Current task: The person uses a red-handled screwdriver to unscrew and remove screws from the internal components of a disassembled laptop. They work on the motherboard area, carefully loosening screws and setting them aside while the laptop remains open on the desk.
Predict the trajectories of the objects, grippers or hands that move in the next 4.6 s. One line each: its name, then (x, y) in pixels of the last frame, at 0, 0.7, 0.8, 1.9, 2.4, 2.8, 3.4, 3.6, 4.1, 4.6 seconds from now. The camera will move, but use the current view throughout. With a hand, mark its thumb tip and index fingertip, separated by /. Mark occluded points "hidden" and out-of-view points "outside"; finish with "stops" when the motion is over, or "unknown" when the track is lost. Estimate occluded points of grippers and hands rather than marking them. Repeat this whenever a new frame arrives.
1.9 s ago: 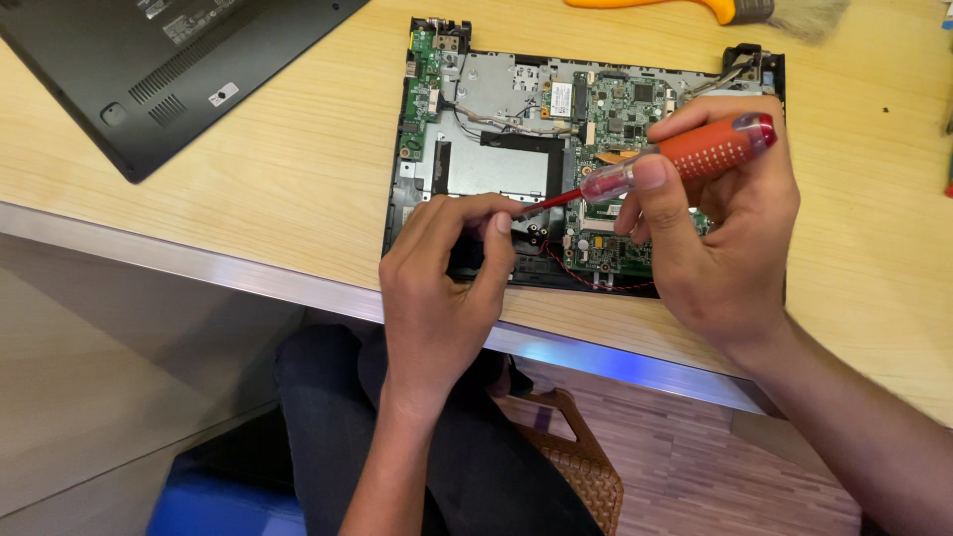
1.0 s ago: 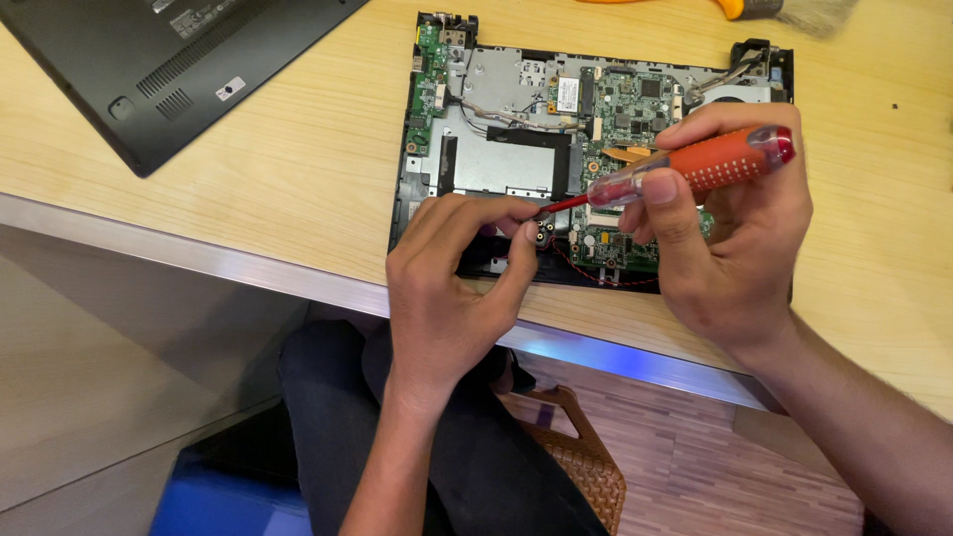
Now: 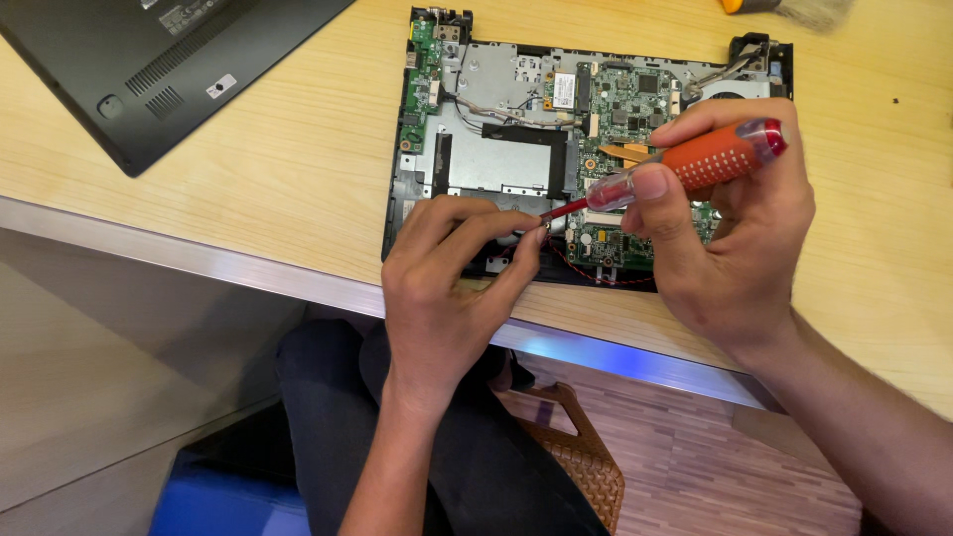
red-handled screwdriver: (672, 167) (673, 152) (673, 151) (664, 172) (660, 158) (671, 155) (688, 147) (688, 147) (694, 150) (683, 165)
left hand: (536, 224)/(531, 221) (503, 211)/(502, 212) (517, 216)/(522, 209) (518, 228)/(514, 220) (508, 231)/(505, 221) (505, 227)/(504, 223) (506, 228)/(505, 221) (509, 220)/(515, 205) (526, 219)/(523, 217) (511, 222)/(510, 226)
right hand: (647, 163)/(675, 136) (646, 143)/(675, 125) (647, 144)/(678, 125) (637, 171)/(665, 144) (639, 148)/(669, 133) (646, 145)/(678, 129) (666, 138)/(692, 125) (669, 135)/(695, 122) (678, 136)/(705, 120) (657, 161)/(696, 134)

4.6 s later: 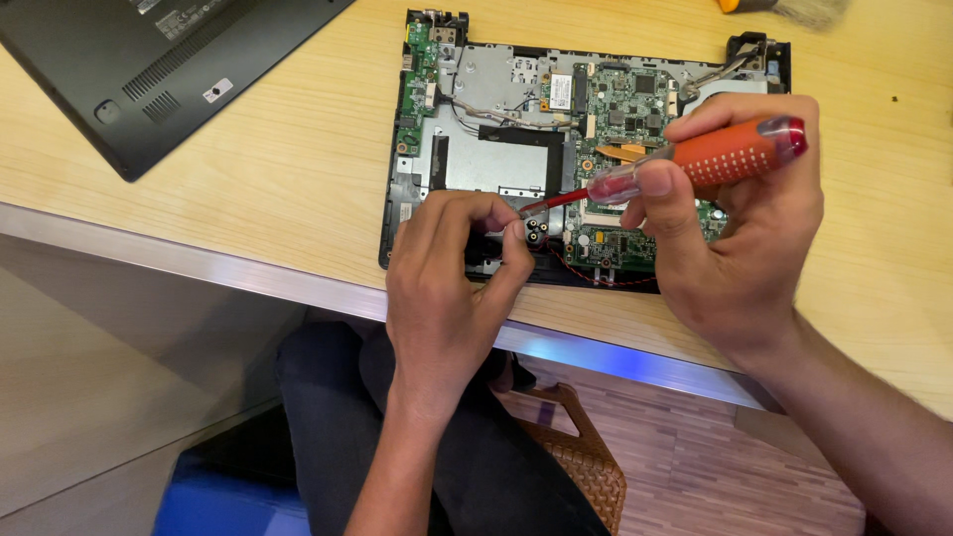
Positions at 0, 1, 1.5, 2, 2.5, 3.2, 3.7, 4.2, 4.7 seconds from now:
red-handled screwdriver: (679, 165) (680, 176) (666, 179) (698, 138) (672, 93) (632, 33) (619, 52) (616, 75) (623, 74)
left hand: (508, 224)/(506, 227) (519, 218)/(522, 201) (493, 233)/(499, 236) (460, 218)/(464, 216) (410, 68)/(411, 74) (419, 53)/(416, 61) (457, 74)/(459, 90) (449, 76)/(441, 100) (487, 105)/(472, 118)
right hand: (652, 161)/(692, 133) (657, 175)/(690, 140) (648, 188)/(667, 147) (721, 116)/(745, 99) (676, 114)/(672, 75) (648, 31)/(654, 18) (660, 31)/(635, 38) (660, 48)/(629, 51) (668, 40)/(627, 52)

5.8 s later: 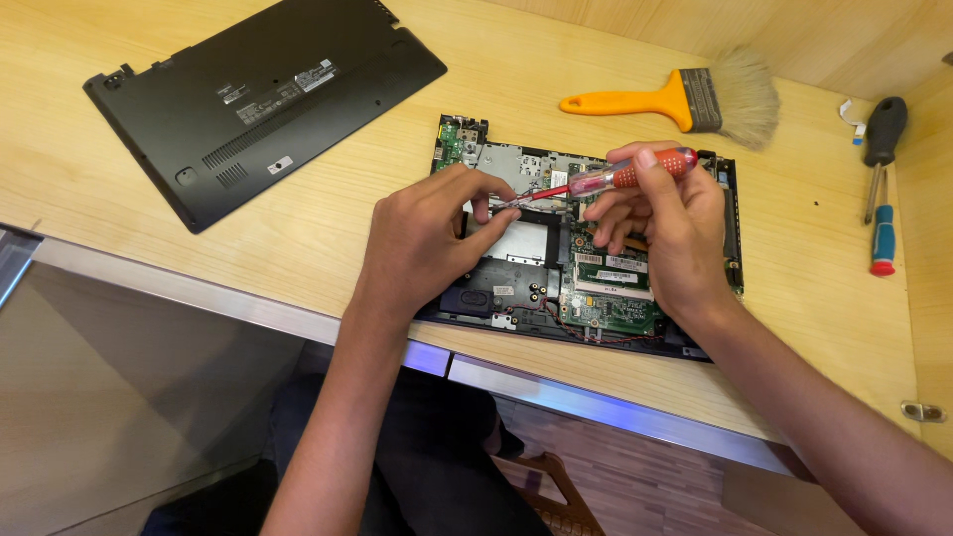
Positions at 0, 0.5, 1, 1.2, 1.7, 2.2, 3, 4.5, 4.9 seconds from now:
left hand: (512, 207)/(507, 202) (516, 210)/(517, 201) (516, 211)/(522, 201) (526, 215)/(518, 207) (520, 209)/(516, 205) (518, 204)/(515, 205) (513, 199)/(515, 200) (479, 172)/(467, 194) (481, 174)/(480, 182)
right hand: (641, 154)/(607, 163) (647, 152)/(613, 160) (651, 152)/(615, 163) (650, 152)/(614, 162) (640, 154)/(606, 168) (643, 154)/(608, 165) (646, 155)/(610, 164) (677, 151)/(638, 159) (673, 154)/(635, 160)

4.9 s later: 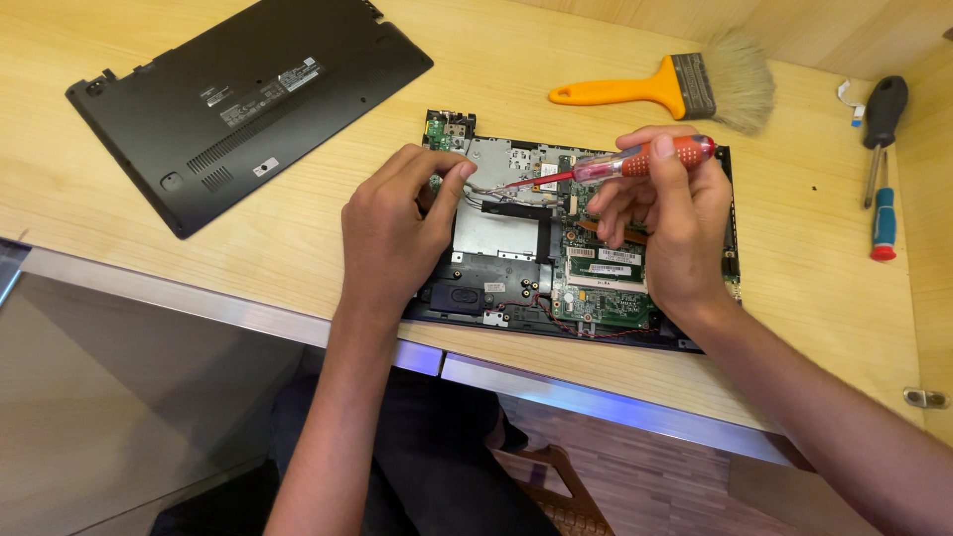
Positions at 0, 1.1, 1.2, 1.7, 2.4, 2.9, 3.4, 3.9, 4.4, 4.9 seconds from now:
red-handled screwdriver: (610, 167) (589, 169) (577, 171) (588, 167) (596, 171) (591, 178) stops
left hand: (465, 168)/(465, 176) (429, 173)/(447, 169) (433, 174)/(449, 169) (432, 175)/(451, 163) (478, 196)/(477, 191) (477, 199)/(473, 193) stops
right hand: (661, 141)/(623, 149) (615, 160)/(598, 154) (601, 170)/(584, 158) (624, 163)/(598, 151) (636, 155)/(606, 155) (622, 171)/(600, 162) (632, 169)/(606, 162) (630, 167)/(606, 159) (625, 165)/(601, 159) (600, 180)/(610, 156)

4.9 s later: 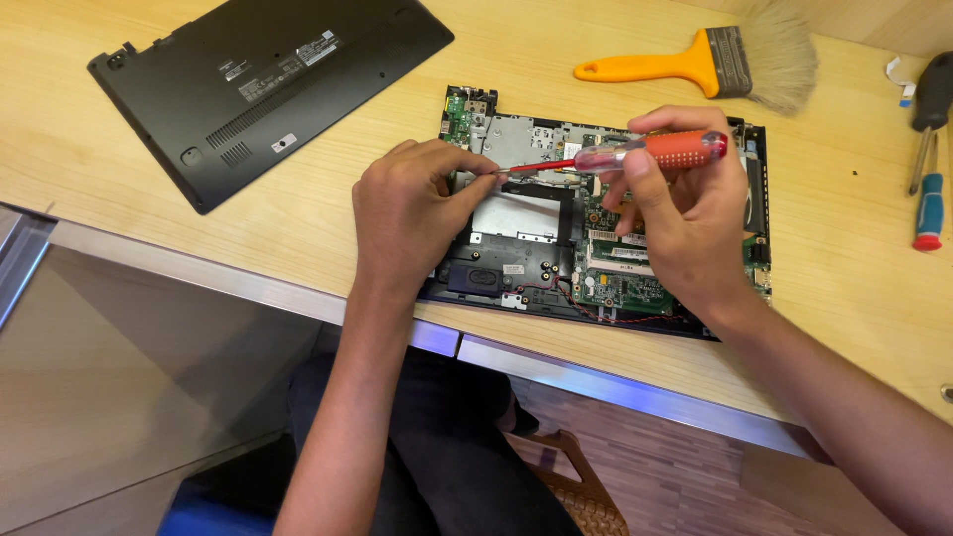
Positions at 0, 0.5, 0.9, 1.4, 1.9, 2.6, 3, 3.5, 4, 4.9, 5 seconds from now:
red-handled screwdriver: (622, 155) (621, 156) (665, 146) (702, 123) (691, 125) (680, 134) stops
left hand: (503, 175)/(490, 175) (504, 176)/(492, 174) (499, 149)/(496, 152) (523, 195)/(536, 180) (537, 205)/(540, 188) stops
right hand: (630, 156)/(642, 131) (629, 151)/(646, 137) (684, 119)/(689, 120) (728, 86)/(737, 98) (706, 95)/(718, 97) (695, 100)/(706, 104) stops

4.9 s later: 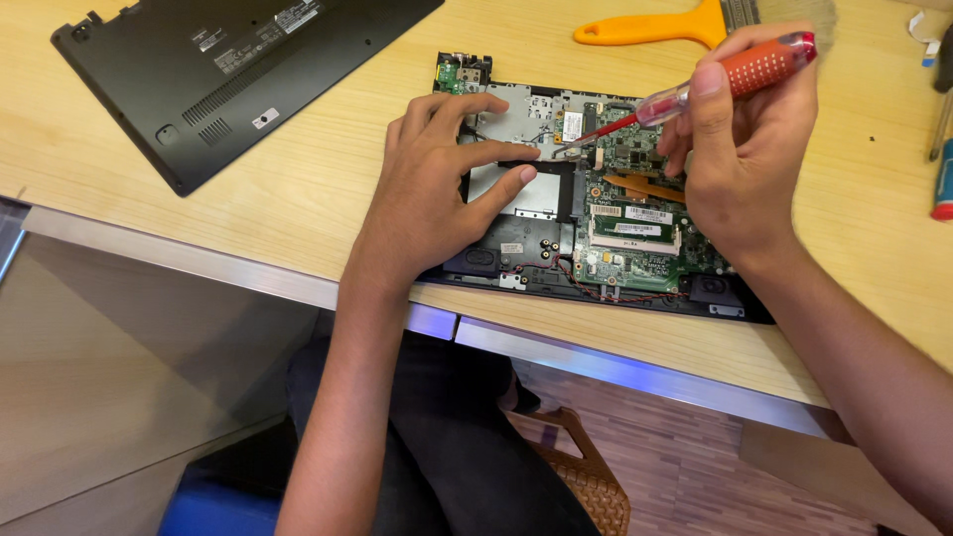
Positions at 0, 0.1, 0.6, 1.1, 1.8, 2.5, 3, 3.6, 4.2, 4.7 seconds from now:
red-handled screwdriver: (688, 94) (690, 95) (687, 96) (688, 97) (687, 97) (686, 99) (685, 116) (667, 126) (660, 130) (654, 133)
left hand: (533, 174)/(537, 159) (532, 175)/(537, 158) (530, 175)/(536, 158) (531, 174)/(535, 159) (531, 173)/(537, 155) (529, 174)/(535, 155) (533, 181)/(536, 145) (529, 191)/(519, 180) (525, 189)/(517, 183) (526, 192)/(512, 185)
right hand: (708, 59)/(717, 63) (710, 58)/(718, 62) (705, 61)/(715, 63) (704, 67)/(720, 64) (705, 66)/(721, 63) (706, 67)/(716, 66) (714, 93)/(715, 86) (683, 108)/(692, 96) (676, 109)/(685, 97) (661, 117)/(687, 100)

